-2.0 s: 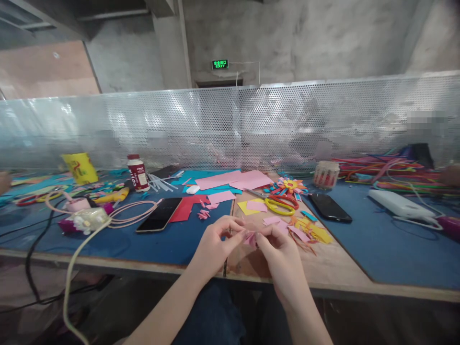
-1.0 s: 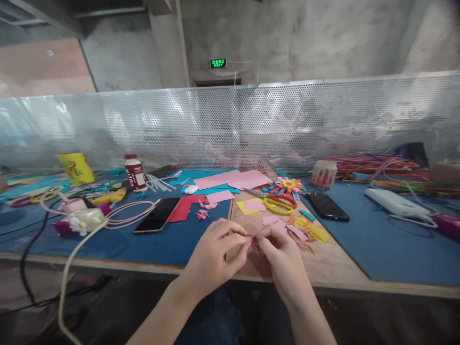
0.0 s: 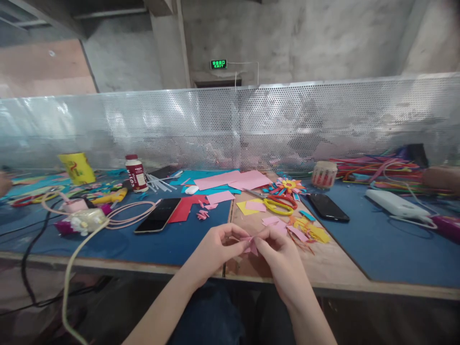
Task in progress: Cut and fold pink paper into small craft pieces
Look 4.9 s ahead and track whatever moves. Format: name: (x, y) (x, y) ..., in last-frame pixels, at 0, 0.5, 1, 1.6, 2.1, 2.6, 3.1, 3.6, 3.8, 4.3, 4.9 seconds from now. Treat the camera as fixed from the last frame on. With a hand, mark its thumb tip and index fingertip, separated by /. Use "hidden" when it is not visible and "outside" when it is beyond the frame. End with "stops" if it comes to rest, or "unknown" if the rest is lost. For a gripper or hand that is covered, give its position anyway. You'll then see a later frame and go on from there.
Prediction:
small folded pink paper piece: (252, 246) (249, 246) (243, 236) (245, 236) (253, 228) (243, 226) (244, 237) (245, 237) (246, 235) (242, 237) (242, 231)
left hand: (251, 241)/(250, 241) (250, 240)/(248, 242) (243, 235)/(239, 219) (246, 234)/(224, 201) (256, 231)/(262, 230) (245, 226)/(251, 225) (249, 240)/(248, 242) (251, 242)/(247, 240) (251, 242)/(245, 234) (252, 245)/(245, 226) (248, 235)/(246, 236)
right hand: (254, 240)/(257, 249) (254, 235)/(254, 248) (248, 237)/(246, 245) (249, 237)/(247, 247) (256, 234)/(251, 238) (250, 228)/(246, 227) (244, 235)/(244, 236) (245, 233)/(246, 237) (246, 232)/(248, 239) (244, 235)/(244, 241) (250, 228)/(245, 230)

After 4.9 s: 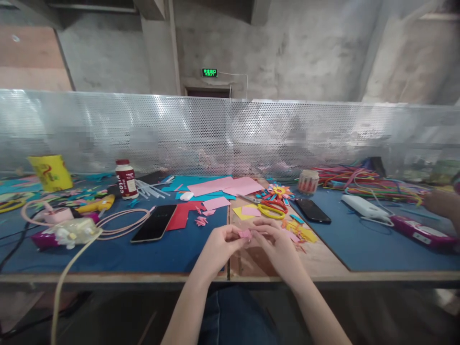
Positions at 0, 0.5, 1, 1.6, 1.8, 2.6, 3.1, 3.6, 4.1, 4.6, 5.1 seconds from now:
small folded pink paper piece: (246, 235) (242, 190) (260, 189) (255, 191) (256, 192) (256, 189) (260, 188) (256, 191) (255, 192) (256, 191) (252, 193)
left hand: (252, 238)/(249, 239) (245, 188)/(243, 192) (259, 192)/(258, 193) (258, 194)/(255, 196) (259, 194)/(257, 196) (256, 189)/(256, 192) (259, 189)/(258, 191) (262, 195)/(255, 189) (260, 195)/(254, 189) (255, 194)/(255, 192) (249, 188)/(252, 192)
right hand: (253, 232)/(248, 234) (255, 186)/(249, 183) (263, 189)/(258, 189) (260, 192)/(257, 194) (260, 193)/(257, 195) (260, 198)/(252, 190) (265, 189)/(261, 191) (260, 192)/(257, 193) (258, 192)/(257, 195) (261, 186)/(258, 196) (258, 195)/(258, 200)

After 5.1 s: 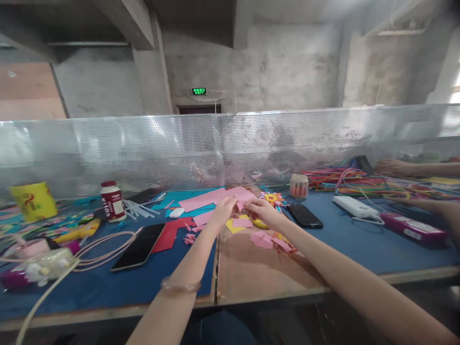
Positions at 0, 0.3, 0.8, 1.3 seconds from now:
small folded pink paper piece: (240, 204) (240, 205) (235, 201) (228, 197)
left hand: (237, 200)/(241, 203) (239, 201)/(239, 209) (239, 200)/(236, 204) (231, 192)/(231, 198)
right hand: (245, 206)/(246, 211) (247, 199)/(246, 212) (252, 196)/(250, 205) (255, 217)/(261, 216)

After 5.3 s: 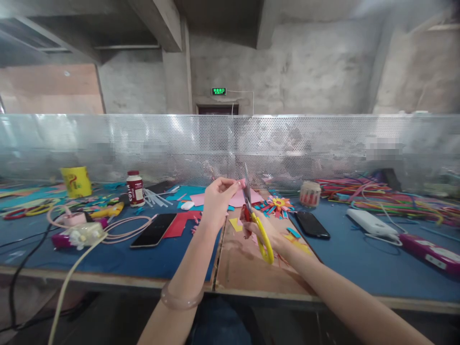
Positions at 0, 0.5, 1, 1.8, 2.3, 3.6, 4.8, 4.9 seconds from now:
small folded pink paper piece: (242, 183) (243, 184) (243, 185) (244, 185) (244, 186) (251, 186) (246, 203) (247, 204)
scissors with yellow and red handles: hidden hidden (252, 216) (252, 215) (253, 215) hidden (260, 228) (260, 228)
left hand: (241, 184)/(236, 184) (242, 185)/(238, 185) (241, 185)/(238, 185) (243, 186)/(238, 187) (242, 186)/(239, 187) (243, 189)/(247, 185) (249, 206)/(248, 205) (248, 206)/(248, 208)

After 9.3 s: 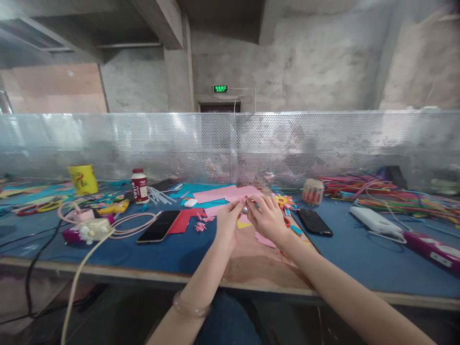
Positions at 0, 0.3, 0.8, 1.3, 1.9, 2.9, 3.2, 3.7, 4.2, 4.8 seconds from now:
right hand: (250, 209)/(244, 202) (257, 201)/(252, 201) (252, 201)/(253, 205) (251, 204)/(250, 206) (253, 200)/(251, 206) (252, 205)/(251, 208) (251, 206)/(249, 209) (251, 210)/(247, 208) (256, 206)/(247, 206) (253, 201)/(251, 205)

